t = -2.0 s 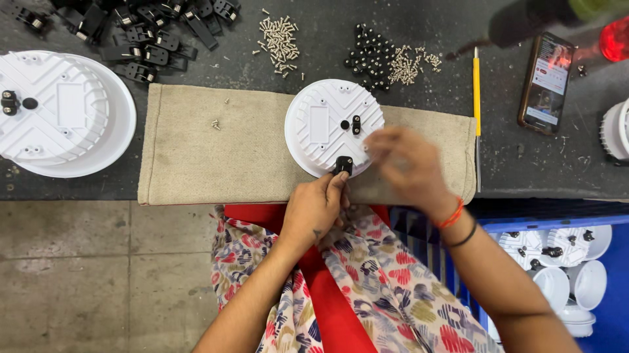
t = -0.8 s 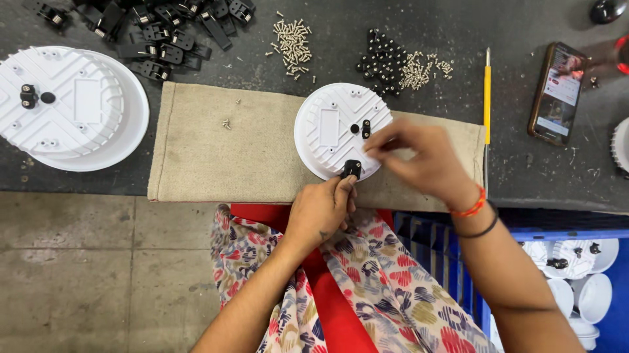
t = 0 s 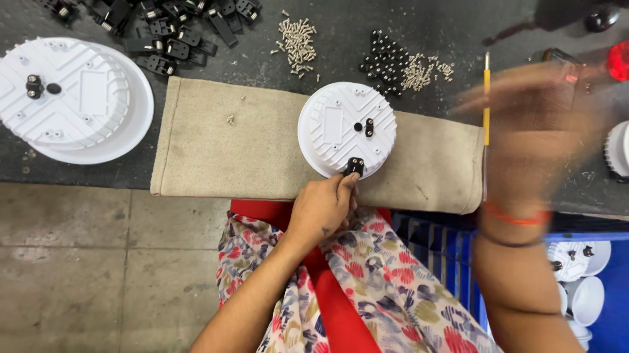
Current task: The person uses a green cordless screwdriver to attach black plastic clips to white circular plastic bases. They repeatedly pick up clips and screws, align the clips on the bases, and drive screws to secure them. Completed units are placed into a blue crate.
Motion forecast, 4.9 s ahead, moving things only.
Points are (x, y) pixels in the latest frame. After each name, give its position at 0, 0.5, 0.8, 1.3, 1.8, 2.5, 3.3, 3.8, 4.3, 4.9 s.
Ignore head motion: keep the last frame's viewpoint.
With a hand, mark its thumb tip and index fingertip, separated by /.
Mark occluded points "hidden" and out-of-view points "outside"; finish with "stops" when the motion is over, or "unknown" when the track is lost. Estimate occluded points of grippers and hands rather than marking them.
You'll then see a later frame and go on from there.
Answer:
green electric screwdriver: hidden (562, 116) (519, 145) (521, 146) (521, 146) (512, 158) (507, 136) (514, 138) (507, 135) (506, 124)
right hand: (419, 128)/(434, 116) (567, 91)/(591, 76) (520, 128)/(548, 113) (506, 133)/(529, 113) (510, 133)/(539, 108) (477, 137)/(515, 114) (480, 123)/(513, 101) (491, 127)/(518, 103) (472, 123)/(503, 101) (482, 144)/(502, 96)

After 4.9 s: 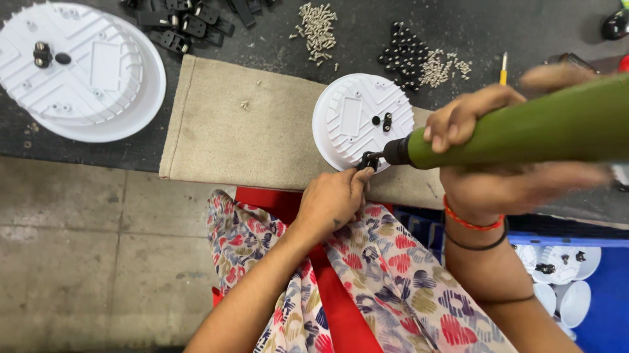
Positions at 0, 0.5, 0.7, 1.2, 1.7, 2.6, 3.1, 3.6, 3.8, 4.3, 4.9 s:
green electric screwdriver: (521, 127) (587, 116) (597, 124) (551, 141) (538, 142) (537, 141) (531, 145) (531, 137) (539, 123) (574, 153) (550, 177)
white round plastic base: (363, 124) (356, 125) (355, 125) (359, 124) (362, 124) (364, 122) (364, 122) (364, 122) (361, 126) (357, 133) (367, 139)
black plastic spring clip: (370, 161) (358, 158) (356, 158) (364, 157) (368, 157) (369, 156) (371, 157) (370, 157) (363, 158) (352, 96) (355, 104)
left hand: (366, 171)/(363, 193) (359, 169)/(355, 191) (358, 168)/(354, 190) (364, 167)/(360, 191) (366, 168)/(363, 192) (365, 166)/(363, 190) (366, 167)/(363, 192) (367, 169)/(363, 190) (367, 166)/(353, 185) (383, 92)/(336, 85) (353, 119)/(359, 91)
right hand: (507, 145)/(530, 99) outside outside/(627, 101) outside/(566, 127) outside/(541, 125) outside/(555, 129) outside/(539, 132) outside/(527, 118) outside/(554, 107) outside/(585, 140) outside/(529, 166)

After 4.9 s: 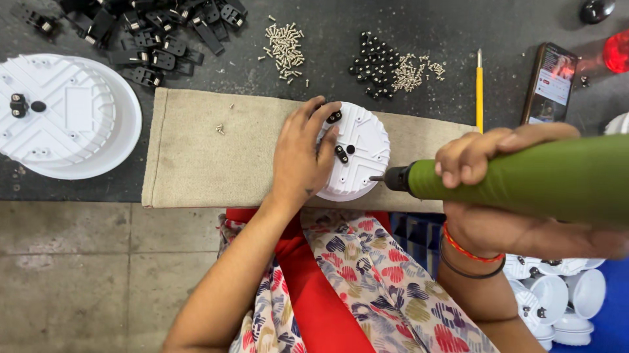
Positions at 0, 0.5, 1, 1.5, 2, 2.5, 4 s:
green electric screwdriver: (521, 178) (518, 174) (512, 186) (515, 170) (523, 181) (525, 189) (512, 141)
white round plastic base: (345, 151) (343, 152) (342, 151) (339, 143) stops
black plastic spring clip: (334, 116) (332, 115) (332, 114) (336, 98) stops
black plastic spring clip: hidden hidden hidden hidden hidden (196, 50) (352, 160)
left hand: (332, 132)/(333, 104) (335, 138)/(331, 106) (334, 139)/(330, 107) (325, 116)/(330, 90) (224, 41)/(192, 14) (218, 50)/(190, 33) (355, 172)/(347, 150)
right hand: outside/(499, 169) outside/(514, 164) outside/(492, 171) (624, 230)/(531, 162) (617, 247)/(517, 176) outside/(518, 180) outside/(493, 127)

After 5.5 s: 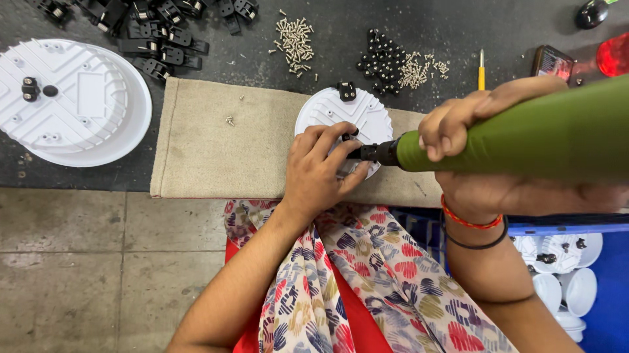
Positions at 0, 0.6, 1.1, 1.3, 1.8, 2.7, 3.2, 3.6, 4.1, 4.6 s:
green electric screwdriver: (511, 137) (535, 139) (514, 160) (510, 156) (509, 152) (511, 152) (557, 147) (628, 83) stops
black plastic spring clip: (360, 152) (269, 130) (258, 118) (260, 116) (262, 116) (261, 116) (244, 129) (238, 127) (231, 124) (231, 124)
left hand: (365, 164)/(356, 145) (279, 136)/(266, 122) (278, 130)/(252, 104) (279, 132)/(254, 104) (280, 130)/(256, 102) (277, 130)/(256, 104) (257, 124)/(240, 104) (266, 120)/(247, 101) (248, 28)/(231, 13) (248, 46)/(233, 24)
right hand: outside/(503, 108) outside/(555, 127) outside/(513, 145) (627, 206)/(501, 140) outside/(513, 134) outside/(506, 142) (483, 166)/(478, 143) (434, 167)/(419, 169) (418, 143)/(412, 146) (407, 146)/(407, 151)

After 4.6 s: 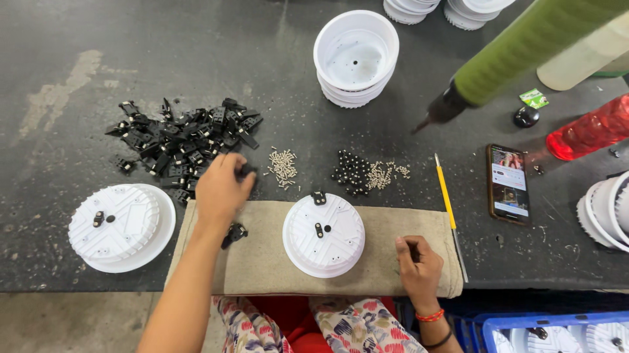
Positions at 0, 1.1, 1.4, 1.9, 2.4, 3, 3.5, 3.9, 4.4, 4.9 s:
black plastic spring clip: (245, 171) (314, 298) (334, 336) (323, 325) (326, 298) (329, 269) (338, 260) (335, 262) (331, 269) (335, 265)
left hand: (254, 173)/(243, 161) (333, 340)/(317, 339) (319, 325)/(316, 330) (324, 330)/(319, 325) (341, 256)/(327, 252) (336, 285)/(327, 294) (342, 269)/(335, 291) (339, 269)/(336, 292) (334, 277)/(339, 295) (339, 274)/(343, 293)
right hand: (399, 240)/(401, 244) (328, 338)/(332, 336) (324, 342)/(335, 339) (324, 339)/(331, 336) (341, 269)/(332, 279) (334, 279)/(326, 298) (344, 273)/(340, 291) (339, 278)/(338, 287) (378, 265)/(383, 274) (389, 191)/(389, 187)

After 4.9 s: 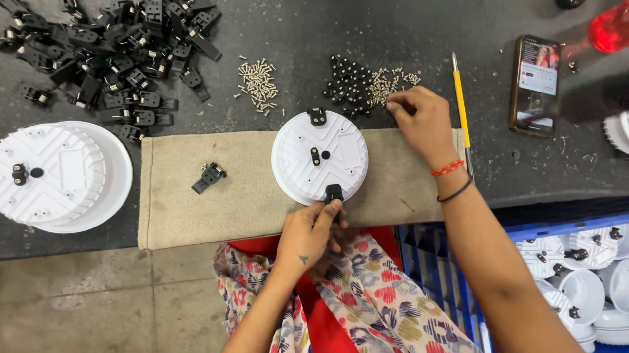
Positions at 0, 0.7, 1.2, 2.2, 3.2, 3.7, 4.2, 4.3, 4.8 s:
green electric screwdriver: outside outside outside outside outside (526, 57) (533, 112) (534, 122) (488, 158)
black plastic spring clip: (333, 193) (339, 195) (340, 193) (340, 191) (345, 192) (345, 190) (346, 187) stops
left hand: (338, 202)/(343, 220) (342, 204)/(347, 223) (343, 202)/(346, 221) (343, 200)/(347, 219) (347, 200)/(351, 220) (347, 200)/(350, 222) (347, 196)/(349, 221) stops
right hand: (391, 105)/(391, 99) (380, 148)/(378, 141) (358, 195)/(345, 184) (394, 102)/(399, 98) (345, 188)/(344, 183) (344, 185)/(348, 175) (590, 186)/(621, 132) (582, 139)/(612, 83) (497, 146)/(527, 104)

